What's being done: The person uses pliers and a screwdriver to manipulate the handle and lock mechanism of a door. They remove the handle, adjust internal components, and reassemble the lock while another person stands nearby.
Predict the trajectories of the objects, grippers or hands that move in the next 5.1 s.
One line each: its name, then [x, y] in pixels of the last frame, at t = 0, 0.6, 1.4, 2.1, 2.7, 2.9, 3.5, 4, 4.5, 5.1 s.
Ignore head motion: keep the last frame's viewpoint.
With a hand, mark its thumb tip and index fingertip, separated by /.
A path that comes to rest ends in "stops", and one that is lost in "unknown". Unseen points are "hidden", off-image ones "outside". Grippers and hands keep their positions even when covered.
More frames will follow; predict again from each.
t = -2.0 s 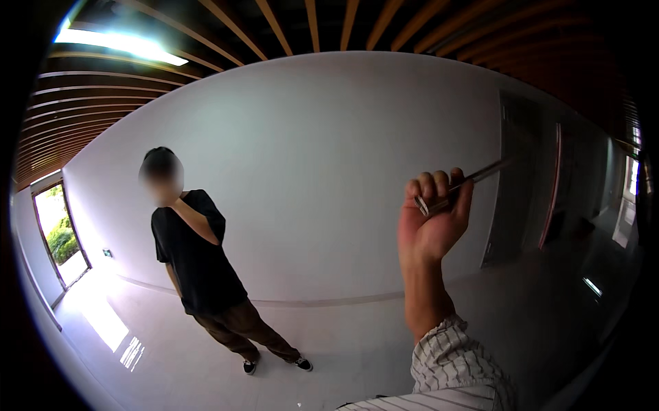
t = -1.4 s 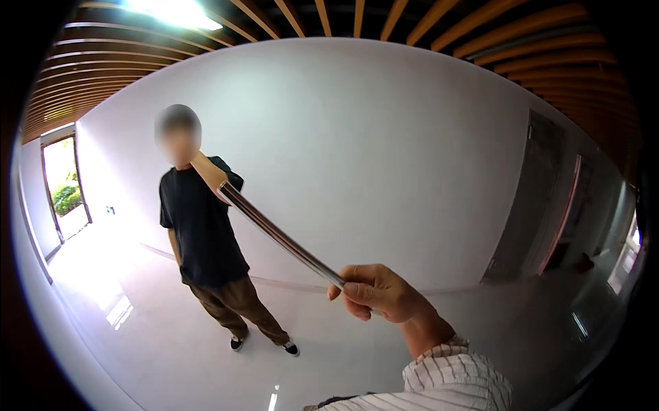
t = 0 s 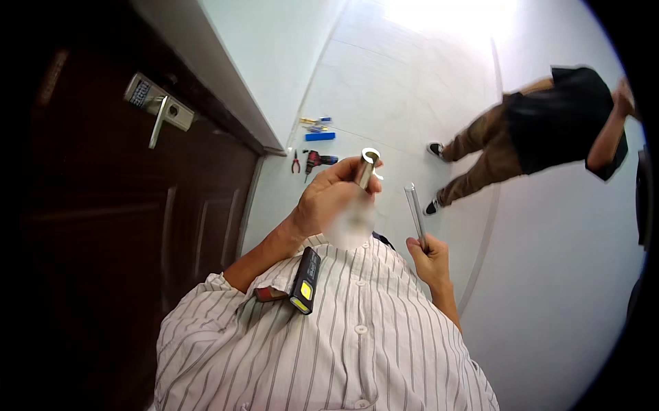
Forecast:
long steel lever rod: [419, 226] [388, 208] [407, 203] [401, 209] [401, 197] [402, 196] [388, 215] [399, 209] [365, 198] [267, 115]
short steel socket tube: [366, 171] [332, 166] [383, 176] [384, 197] [387, 184] [387, 182] [369, 210] [359, 208] [324, 228] [239, 150]
left hand: [352, 183]/[376, 168] [345, 191]/[330, 153] [378, 193]/[365, 164] [358, 197]/[353, 173] [386, 210]/[379, 180] [386, 211]/[378, 179] [332, 179]/[389, 195] [341, 198]/[376, 200] [312, 224]/[334, 212] [231, 145]/[244, 140]
right hand: [410, 242]/[422, 255] [413, 228]/[411, 223] [426, 222]/[422, 214] [419, 224]/[411, 225] [419, 214]/[409, 221] [418, 214]/[409, 220] [413, 225]/[409, 219] [427, 215]/[421, 207] [397, 163]/[391, 164] [299, 82]/[295, 86]

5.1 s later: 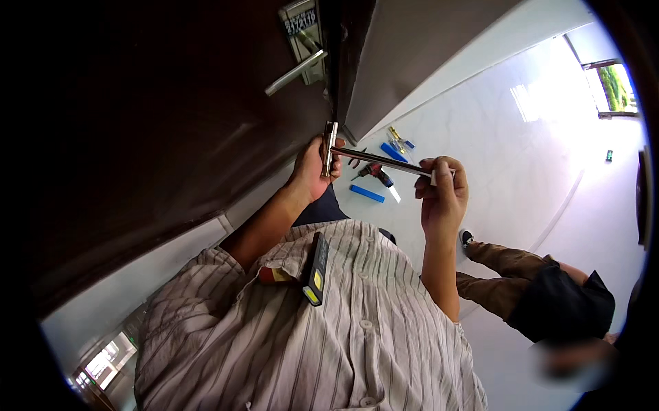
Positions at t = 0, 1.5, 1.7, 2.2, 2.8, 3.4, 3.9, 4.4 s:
long steel lever rod: [389, 162] [370, 153] [377, 166] [385, 174] [384, 154] [384, 101] [355, 115] [332, 112]
short steel socket tube: [328, 149] [324, 123] [325, 116] [314, 89] [321, 87] [331, 88] [325, 88] [321, 88]
left hand: [325, 137]/[341, 143] [320, 111]/[330, 116] [322, 109]/[330, 111] [314, 75]/[319, 77] [312, 72]/[322, 73] [317, 74]/[330, 70] [309, 74]/[326, 66] [306, 73]/[322, 65]
right hand: [443, 165]/[436, 161] [369, 136]/[358, 134] [400, 146]/[389, 141] [401, 157]/[390, 153] [395, 143]/[385, 146] [451, 114]/[410, 117] [412, 131]/[380, 140] [350, 137]/[344, 145]

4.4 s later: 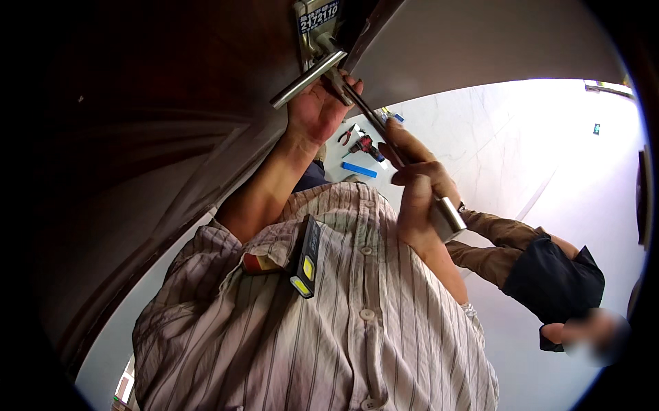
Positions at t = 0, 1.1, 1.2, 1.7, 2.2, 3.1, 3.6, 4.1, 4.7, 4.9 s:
long steel lever rod: [388, 139] [293, 98] [290, 100] [292, 102] [279, 101] [276, 101] [287, 93] [281, 94] [262, 92] [260, 90]
short steel socket tube: [338, 85] [350, 60] [346, 65] [335, 78] [319, 81] [324, 70] [327, 63] [316, 64] [313, 56] [312, 59]
left hand: [318, 67]/[338, 58] [325, 48]/[339, 37] [322, 52]/[336, 43] [309, 71]/[322, 59] [299, 72]/[312, 60] [303, 70]/[317, 60] [313, 61]/[331, 54] [281, 108]/[284, 109] [264, 121]/[249, 116] [262, 113]/[246, 120]
right hand: [415, 173]/[397, 172] [261, 143]/[260, 126] [257, 141]/[260, 122] [261, 135]/[262, 132] [251, 137]/[254, 134] [334, 77]/[350, 66] [319, 57]/[330, 60] [314, 55]/[320, 69] [310, 52]/[310, 62] [310, 53]/[307, 62]

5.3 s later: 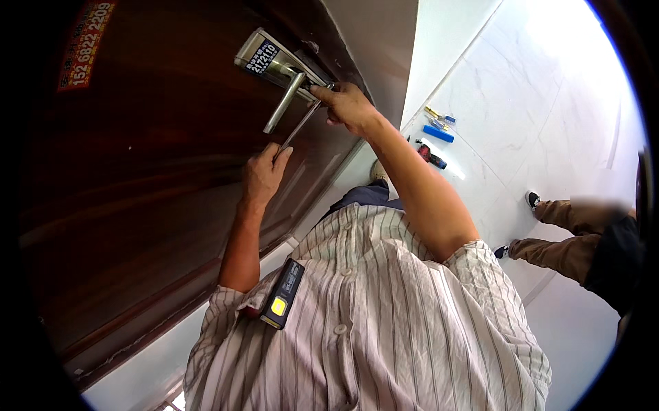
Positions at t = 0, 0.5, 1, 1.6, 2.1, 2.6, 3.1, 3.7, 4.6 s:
long steel lever rod: [295, 132] [284, 185] [298, 195] [303, 195] [310, 177] [323, 159] [314, 156] [342, 155] [330, 146]
short steel socket tube: [319, 94] [329, 97] [318, 91] [318, 90] [329, 102] [338, 104] [343, 106] [379, 122] hidden
left hand: [289, 151]/[278, 162] [293, 202]/[294, 220] [306, 215]/[299, 231] [312, 212]/[304, 226] [311, 202]/[313, 215] [311, 192]/[312, 200] [298, 188]/[297, 197] [329, 193]/[331, 207] [328, 166]/[326, 170]
right hand: [315, 90]/[317, 99] [337, 98]/[337, 91] [323, 101]/[324, 87] [319, 99]/[318, 88] [322, 93]/[319, 99] [328, 89]/[324, 93] [327, 92]/[331, 97] [364, 101]/[355, 104] [333, 92]/[346, 57]

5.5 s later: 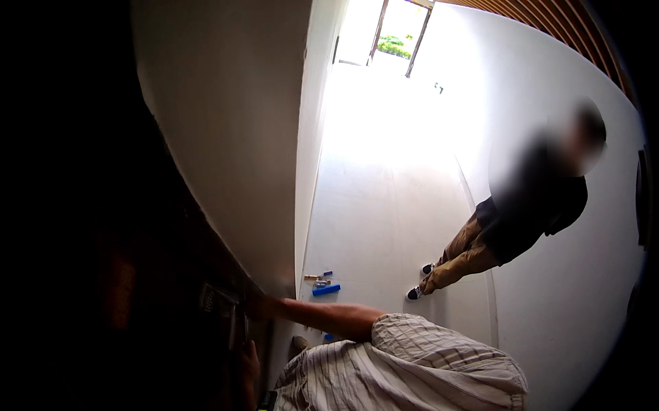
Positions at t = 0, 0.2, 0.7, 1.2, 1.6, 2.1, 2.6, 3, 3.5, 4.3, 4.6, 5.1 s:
long steel lever rod: [246, 331] [246, 331] [251, 333] [271, 343] [240, 333] [257, 340] [259, 336] [247, 348] [243, 351] [250, 338] [253, 333] [257, 316]
left hand: [249, 342]/[243, 340] [251, 345]/[249, 351] [254, 342]/[252, 343] [277, 353]/[264, 345] [243, 339]/[240, 345] [258, 348]/[254, 342] [261, 337]/[258, 332] [253, 350]/[246, 343] [249, 353]/[242, 344] [259, 357]/[254, 346] [255, 339]/[256, 339] [260, 324]/[261, 323]
right hand: [239, 311]/[239, 313] [238, 308]/[239, 312] [241, 317]/[240, 319] [270, 330]/[269, 332] [229, 311]/[231, 314] [247, 329]/[244, 322] [253, 315]/[249, 310] [240, 333]/[241, 325] [238, 334]/[240, 326] [250, 331]/[251, 326] [241, 327]/[248, 320] [246, 316]/[252, 315]

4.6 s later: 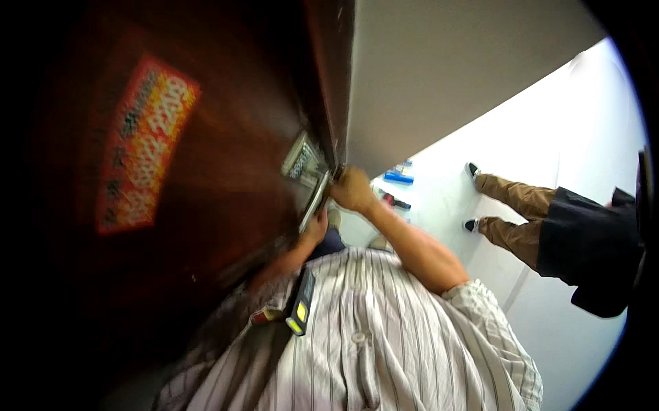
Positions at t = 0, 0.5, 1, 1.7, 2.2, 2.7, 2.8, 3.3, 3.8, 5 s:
long steel lever rod: [327, 199] [337, 183] [334, 185] [312, 209] [328, 199] [312, 200] [313, 200] [317, 211] [325, 240] [321, 216]
short steel socket tube: hidden [347, 166] [340, 164] [332, 167] [335, 175] [320, 168] [322, 167] [324, 175] [340, 209] [336, 192]
left hand: [328, 207]/[326, 206] [338, 193]/[339, 191] [341, 190]/[336, 202] [299, 218]/[318, 219] [308, 207]/[332, 202] [316, 220]/[309, 230] [320, 217]/[314, 227] [313, 240]/[313, 257] [321, 260]/[307, 272] [331, 226]/[329, 216]
right hand: [326, 189]/[334, 184] [337, 179]/[342, 180] [332, 169]/[346, 171] [328, 147]/[319, 165] [329, 160]/[322, 175] [324, 155]/[327, 167] [323, 155]/[331, 168] [331, 163]/[332, 170] [347, 197]/[343, 212] [341, 201]/[338, 192]

